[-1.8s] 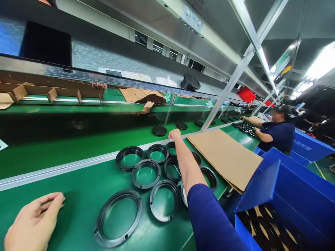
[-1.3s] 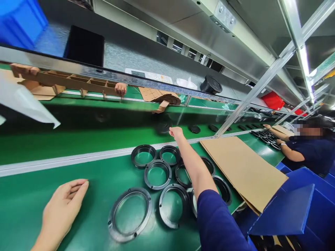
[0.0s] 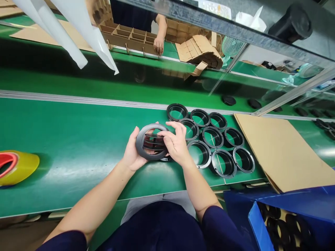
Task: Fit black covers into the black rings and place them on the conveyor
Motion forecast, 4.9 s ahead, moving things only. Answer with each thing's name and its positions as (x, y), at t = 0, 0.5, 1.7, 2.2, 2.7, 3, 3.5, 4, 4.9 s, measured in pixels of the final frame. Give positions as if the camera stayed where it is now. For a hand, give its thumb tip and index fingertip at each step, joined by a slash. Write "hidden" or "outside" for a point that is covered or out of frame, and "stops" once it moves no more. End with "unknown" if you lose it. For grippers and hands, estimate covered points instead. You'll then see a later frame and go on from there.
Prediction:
black round vent cover: (153, 142) (151, 140) (150, 140) (153, 142) (149, 138) (151, 139) (132, 131) (147, 140) (152, 141)
black plastic ring: (165, 156) (165, 156) (165, 156) (165, 156) (165, 156) (165, 156) (165, 156) (155, 153) (136, 147)
left hand: (140, 126)/(157, 124) (137, 125)/(157, 124) (133, 127)/(153, 125) (140, 128)/(153, 133) (133, 125)/(151, 129) (139, 126)/(153, 130) (109, 119)/(133, 117) (134, 125)/(152, 125) (136, 135)/(137, 132)
right hand: (164, 136)/(157, 135) (172, 136)/(161, 132) (157, 146)/(153, 134) (162, 139)/(156, 137) (154, 146)/(153, 143) (154, 148)/(152, 148) (154, 168)/(147, 165) (144, 163)/(151, 132) (144, 158)/(153, 130)

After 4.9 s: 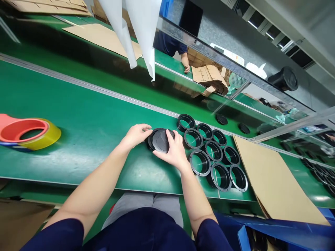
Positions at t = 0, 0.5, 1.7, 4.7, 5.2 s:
black plastic ring: (152, 141) (157, 141) (170, 147) hidden hidden
left hand: (153, 131)/(152, 130) (146, 121)/(145, 118) (175, 134)/(172, 124) unknown
right hand: (154, 154)/(167, 130) (149, 147)/(164, 125) (207, 136)/(193, 135) (128, 150)/(133, 149) unknown

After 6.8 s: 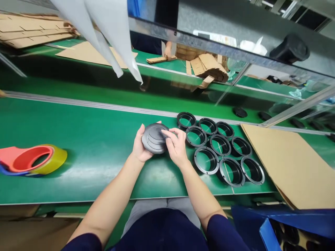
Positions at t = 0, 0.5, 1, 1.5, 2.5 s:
black round vent cover: (155, 138) (161, 143) (156, 140) (169, 137) (147, 148)
black plastic ring: (186, 121) (186, 121) (186, 121) (186, 121) (146, 153)
left hand: (145, 123)/(160, 124) (151, 125)/(167, 127) (148, 124)/(162, 125) (182, 113)/(176, 113) (128, 152)/(126, 145)
right hand: (169, 139)/(163, 132) (180, 137)/(167, 135) (153, 155)/(157, 138) (155, 155)/(172, 127) (137, 170)/(144, 140)

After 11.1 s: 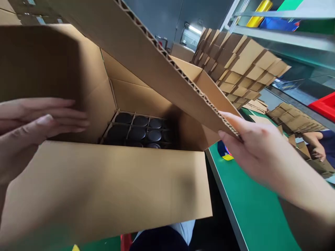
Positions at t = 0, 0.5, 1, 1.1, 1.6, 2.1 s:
flat cardboard sheet: (152, 66) (109, 94) (137, 122) (141, 126) (143, 133) (140, 135)
right hand: (223, 131)/(200, 109) (177, 117)/(165, 115) (166, 145)/(159, 134) (158, 155)/(157, 137) (167, 157)/(162, 136) (157, 142)/(160, 137)

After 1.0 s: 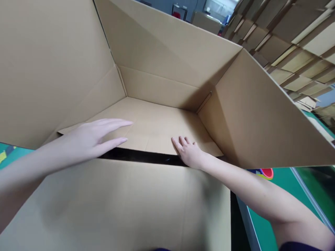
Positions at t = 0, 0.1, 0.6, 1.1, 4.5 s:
flat cardboard sheet: (147, 127) (153, 130) (155, 133) (152, 133) (152, 121)
left hand: (125, 141)/(128, 126) (131, 142)/(135, 122) (125, 150)/(133, 126) (134, 133)/(135, 124) unknown
right hand: (180, 155)/(173, 138) (170, 165)/(170, 141) (179, 163)/(175, 135) (169, 142)/(172, 135) unknown

